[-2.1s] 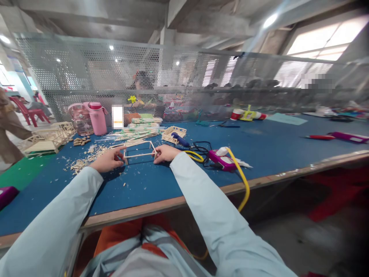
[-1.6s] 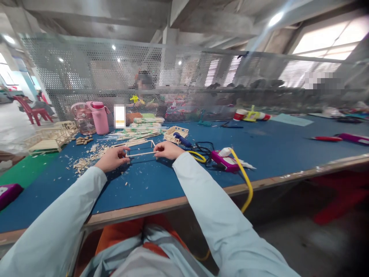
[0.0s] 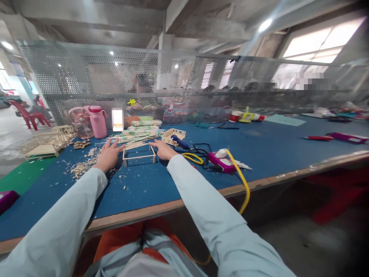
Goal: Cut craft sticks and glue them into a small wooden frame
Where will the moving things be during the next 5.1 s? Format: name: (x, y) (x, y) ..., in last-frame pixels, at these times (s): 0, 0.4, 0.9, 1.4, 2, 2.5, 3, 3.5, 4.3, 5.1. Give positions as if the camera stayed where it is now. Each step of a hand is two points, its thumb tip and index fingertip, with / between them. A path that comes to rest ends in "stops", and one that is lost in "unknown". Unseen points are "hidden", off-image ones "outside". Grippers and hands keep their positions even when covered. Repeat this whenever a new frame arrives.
small wooden stick frame: (140, 155) (140, 155) (140, 155) (139, 146) (135, 144) (147, 136) (121, 138) (115, 133) (108, 132) (108, 134)
red and yellow scissors: (193, 158) (193, 158) (193, 158) (193, 158) (193, 158) (193, 158) (193, 158) (180, 157) (131, 153) (134, 156)
left hand: (114, 153)/(125, 145) (115, 154)/(124, 145) (117, 152)/(123, 141) (127, 149)/(126, 151) (134, 147)/(134, 144) (144, 159)/(143, 154) (128, 141)/(127, 143) (132, 144)/(132, 145) (136, 147)/(135, 146) (138, 148)/(137, 147)
right hand: (158, 152)/(148, 143) (159, 152)/(149, 142) (158, 149)/(150, 143) (151, 144)/(150, 144) (145, 149)/(143, 149) (137, 148)/(136, 149) (177, 160)/(175, 158) (181, 163)/(180, 151) (139, 160)/(135, 154) (136, 164)/(136, 155)

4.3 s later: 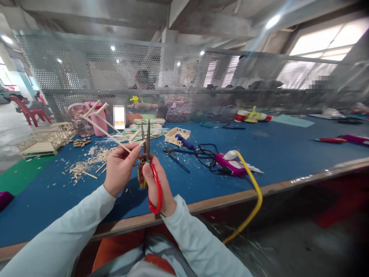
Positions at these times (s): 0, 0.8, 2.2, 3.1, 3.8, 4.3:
small wooden stick frame: (110, 131) (110, 133) (138, 141) (130, 179) (136, 186) (137, 187)
red and yellow scissors: hidden (149, 170) (158, 140) (140, 149) stops
left hand: (140, 148)/(139, 147) (143, 149)/(141, 148) (136, 145)/(137, 147) (135, 142)/(135, 142) (139, 145)/(140, 145) (137, 146)/(140, 144)
right hand: (144, 163)/(138, 155) (140, 167)/(140, 156) (145, 140)/(152, 134) (140, 156)/(138, 143) stops

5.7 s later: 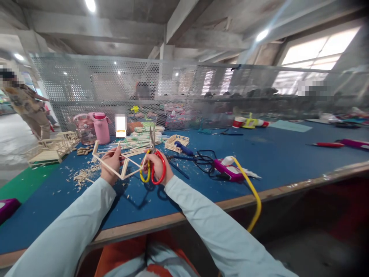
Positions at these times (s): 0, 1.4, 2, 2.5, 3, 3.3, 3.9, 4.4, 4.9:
small wooden stick frame: (118, 162) (136, 141) (141, 164) stops
red and yellow scissors: (153, 159) (163, 152) (181, 146) (178, 149) (179, 151) (178, 151) (182, 163) (195, 164) (195, 164)
left hand: (123, 145)/(121, 149) (133, 156)/(131, 163) (126, 155)/(124, 160) (145, 152)/(141, 144) (149, 157)/(144, 152) (125, 147)/(124, 152) (130, 154)/(131, 155) (131, 161)/(128, 158) (126, 146)/(126, 146)
right hand: (145, 152)/(145, 152) (155, 149)/(159, 145) (173, 139)/(176, 142) (167, 142)/(171, 144) (166, 143)/(170, 144) (165, 144)/(169, 143) (181, 163)/(181, 159) (161, 171)/(159, 170) (161, 147)/(157, 141)

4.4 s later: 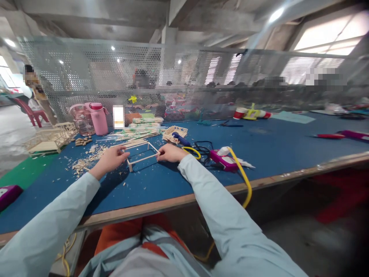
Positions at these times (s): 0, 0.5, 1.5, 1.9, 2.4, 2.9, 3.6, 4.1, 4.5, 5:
left hand: (128, 151)/(126, 149) (123, 136)/(124, 137) (120, 139)/(120, 135) (132, 164)/(130, 149) (131, 167)/(128, 148) (129, 162)/(127, 147) (129, 157)/(127, 149) (128, 155)/(125, 148) (115, 149)/(118, 144) (118, 151)/(128, 144)
right hand: (158, 160)/(157, 160) (158, 137)/(155, 131) (163, 150)/(160, 147) (153, 163)/(155, 161) (153, 164)/(156, 162) (159, 152)/(157, 154) (154, 154)/(155, 159) (155, 150)/(157, 156) (163, 141)/(159, 143) (155, 143)/(150, 143)

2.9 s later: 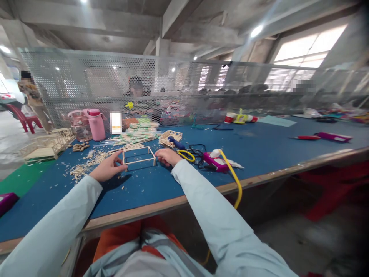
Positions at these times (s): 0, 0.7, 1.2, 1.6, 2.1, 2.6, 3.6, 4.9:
left hand: (127, 166)/(125, 151) (127, 161)/(125, 153) (126, 159)/(123, 153) (113, 153)/(115, 149) (116, 156)/(126, 149) (110, 154)/(117, 140) (114, 151)/(115, 153) (123, 152)/(121, 142)
right hand: (156, 155)/(154, 158) (151, 157)/(152, 163) (152, 154)/(154, 160) (159, 145)/(156, 146) (152, 147)/(147, 147) (154, 144)/(151, 140) (162, 148)/(157, 146) (155, 146)/(155, 152)

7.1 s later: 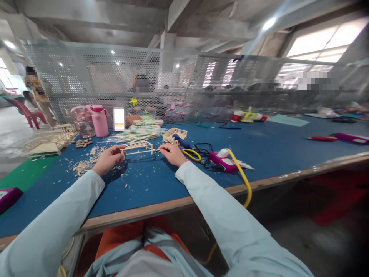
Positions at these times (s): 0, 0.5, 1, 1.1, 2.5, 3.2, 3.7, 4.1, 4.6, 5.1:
black cutting pliers: hidden hidden hidden hidden (170, 150) (170, 150) (170, 150) (170, 150) (170, 150) (178, 137)
thin wooden stick: (155, 150) (147, 157) (142, 160) (142, 160) (139, 160) (148, 162) (148, 159) (148, 151) (148, 148) (149, 146)
left hand: (126, 156)/(127, 148) (95, 145)/(95, 149) (121, 164)/(120, 147) (125, 166)/(122, 147) (126, 161)/(127, 150) (139, 159)/(142, 155) (146, 161)/(145, 169) (141, 155)/(142, 162) (141, 153)/(142, 160) (140, 150)/(141, 159)
right hand: (160, 149)/(157, 151) (159, 154)/(156, 156) (160, 161)/(157, 160) (159, 160)/(157, 160) (153, 160)/(152, 161) (155, 161)/(155, 163) (153, 159)/(151, 158) (177, 163)/(180, 161) (181, 145)/(183, 148) (188, 134)/(189, 139)

